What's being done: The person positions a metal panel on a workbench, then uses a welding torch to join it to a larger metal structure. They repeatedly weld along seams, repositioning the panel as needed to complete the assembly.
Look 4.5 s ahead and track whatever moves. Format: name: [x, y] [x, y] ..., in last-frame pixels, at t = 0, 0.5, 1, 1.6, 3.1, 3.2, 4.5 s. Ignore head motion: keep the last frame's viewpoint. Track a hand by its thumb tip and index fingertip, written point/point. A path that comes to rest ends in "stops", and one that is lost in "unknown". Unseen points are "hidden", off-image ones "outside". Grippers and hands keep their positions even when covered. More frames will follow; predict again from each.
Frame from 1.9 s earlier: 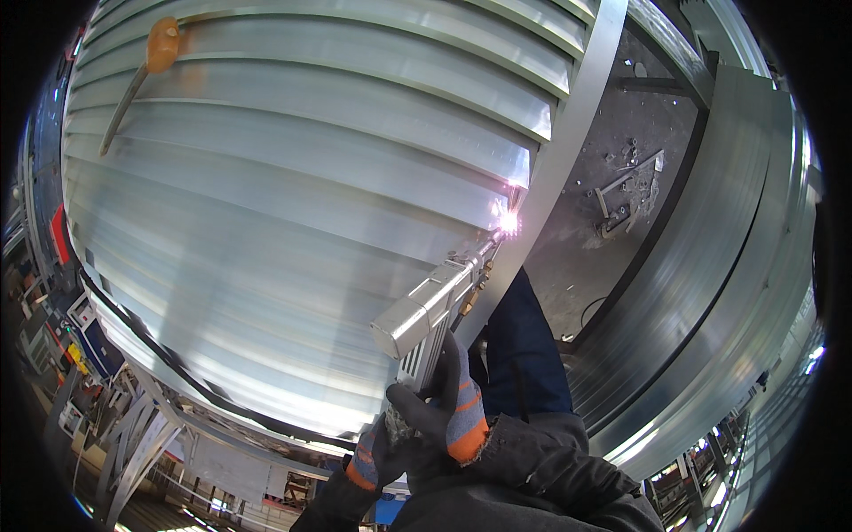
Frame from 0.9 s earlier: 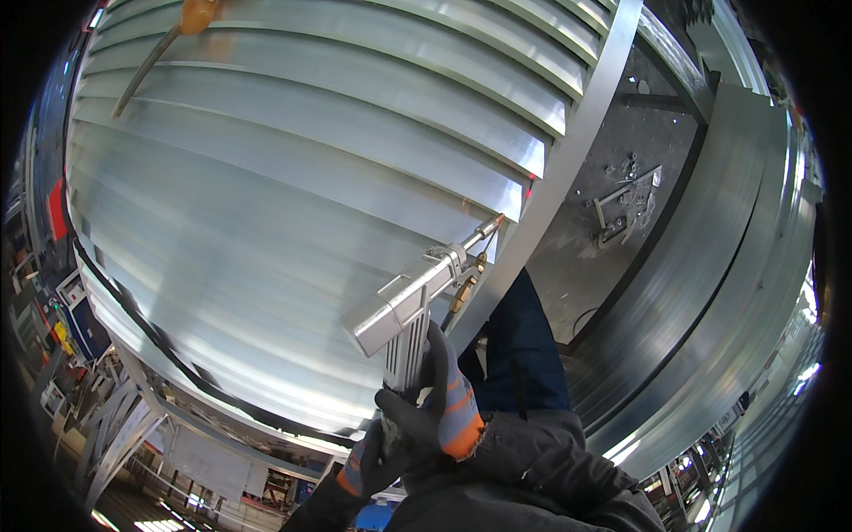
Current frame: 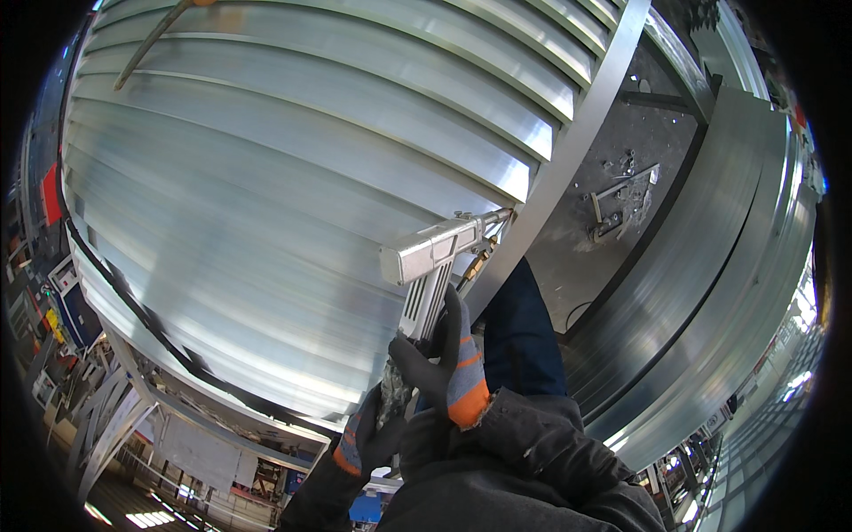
silver handheld laser welding torch: [433, 266] [434, 267] [431, 274] [427, 283] [416, 293] [417, 293] [415, 300]
left hand: [397, 418]/[394, 385] [394, 419]/[392, 384] [392, 423]/[389, 389] [392, 430]/[386, 396] [386, 433]/[380, 402] stops
right hand: [398, 345]/[445, 279] [400, 345]/[442, 281] [396, 352]/[442, 288] [391, 361]/[440, 297] [383, 371]/[419, 312] [384, 370]/[419, 311] [382, 374]/[418, 318]

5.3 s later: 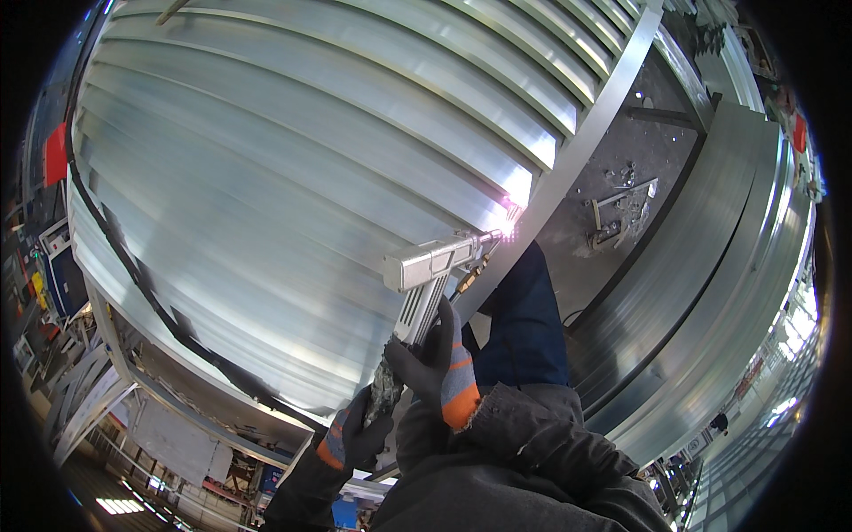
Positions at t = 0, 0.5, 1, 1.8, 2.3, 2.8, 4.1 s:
silver handheld laser welding torch: [430, 277] [426, 284] [383, 308] [350, 352] [342, 365] [399, 353] [445, 321]
left hand: [387, 420]/[380, 387] [384, 424]/[378, 390] [363, 419]/[376, 399] [296, 335]/[269, 327] [301, 335]/[272, 327] [308, 335]/[276, 325] [397, 452]/[391, 422]
right hand: [393, 348]/[434, 295] [389, 358]/[429, 303] [371, 406]/[380, 361] [341, 435]/[352, 398] [341, 443]/[347, 408] [397, 408]/[392, 389] [405, 384]/[419, 365]

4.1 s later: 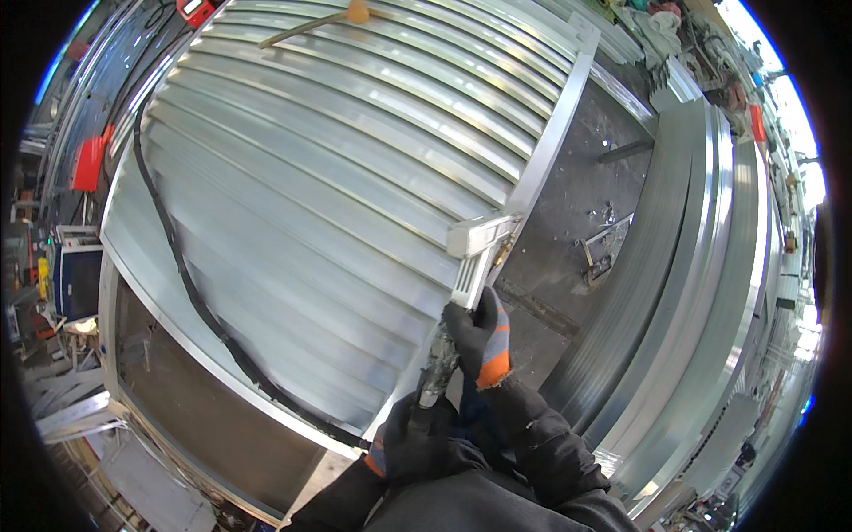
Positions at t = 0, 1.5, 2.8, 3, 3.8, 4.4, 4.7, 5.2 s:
silver handheld laser welding torch: [477, 253] [446, 253] [441, 263] [440, 265] [437, 275] [425, 283] [427, 280] [435, 271]
left hand: [432, 432]/[424, 401] [396, 414]/[377, 368] [391, 414]/[378, 378] [391, 415]/[379, 380] [388, 427]/[374, 392] [378, 436]/[366, 399] [378, 433]/[368, 399] [379, 425]/[374, 382]
right hand: [448, 306]/[459, 290] [419, 293]/[452, 260] [417, 303]/[450, 271] [415, 307]/[448, 273] [410, 320]/[447, 283] [397, 333]/[437, 284] [398, 326]/[437, 284] [407, 316]/[441, 279]

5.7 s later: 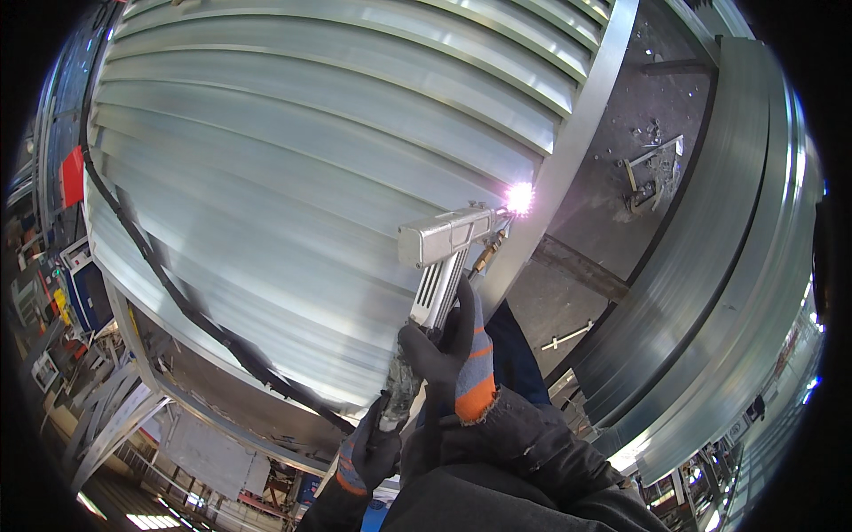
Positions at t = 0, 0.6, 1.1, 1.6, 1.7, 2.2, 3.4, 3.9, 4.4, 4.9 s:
silver handheld laser welding torch: [447, 251] [445, 261] [442, 270] [438, 276] [438, 279] [428, 285] [434, 284] [432, 290] [431, 297] [429, 303]
left hand: [390, 437]/[383, 400] [392, 441]/[379, 405] [393, 445]/[378, 407] [391, 449]/[377, 412] [391, 449]/[378, 413] [386, 452]/[375, 418] [387, 451]/[376, 414] [386, 456]/[376, 420] stops
right hand: [409, 334]/[450, 273] [405, 346]/[451, 280] [403, 355]/[451, 291] [400, 362]/[447, 298] [400, 363]/[447, 300] [391, 371]/[436, 307] [396, 363]/[440, 307] [392, 370]/[435, 313] [392, 377]/[435, 320] [390, 383]/[431, 327]

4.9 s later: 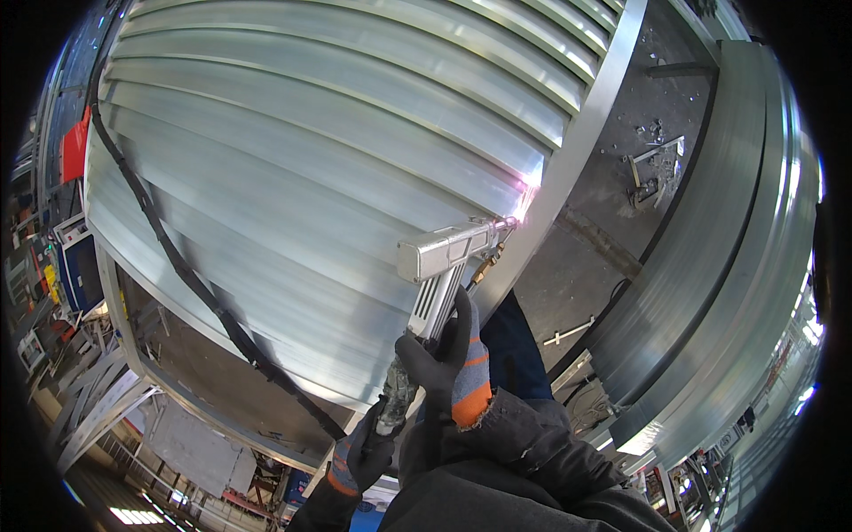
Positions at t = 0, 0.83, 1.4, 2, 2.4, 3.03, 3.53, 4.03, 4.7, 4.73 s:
silver handheld laser welding torch: [445, 266] [438, 275] [442, 270] [438, 277] [435, 285] [431, 296] [427, 303] [422, 304] stops
left hand: [387, 446]/[379, 407] [389, 446]/[379, 412] [390, 447]/[381, 409] [391, 451]/[378, 413] [389, 452]/[378, 416] [382, 454]/[379, 422] stops
right hand: [404, 346]/[450, 286] [401, 352]/[442, 296] [403, 347]/[448, 291] [401, 353]/[441, 298] [397, 361]/[438, 304] [395, 371]/[438, 314] [389, 378]/[435, 322] [384, 379]/[423, 327] stops

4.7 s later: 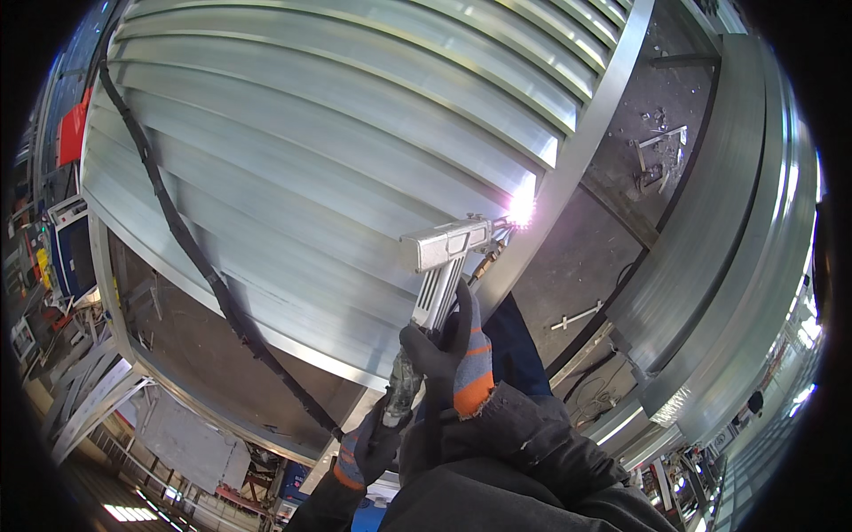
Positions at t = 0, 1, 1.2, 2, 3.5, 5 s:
silver handheld laser welding torch: [445, 259] [438, 273] [437, 277] [431, 287] [423, 288] [414, 310]
left hand: [396, 438]/[386, 400] [389, 445]/[378, 406] [387, 446]/[377, 408] [383, 451]/[373, 413] [373, 445]/[367, 408] [372, 457]/[367, 425]
right hand: [409, 335]/[449, 278] [401, 349]/[447, 296] [400, 353]/[445, 298] [393, 364]/[437, 312] [389, 356]/[431, 304] [378, 380]/[417, 330]

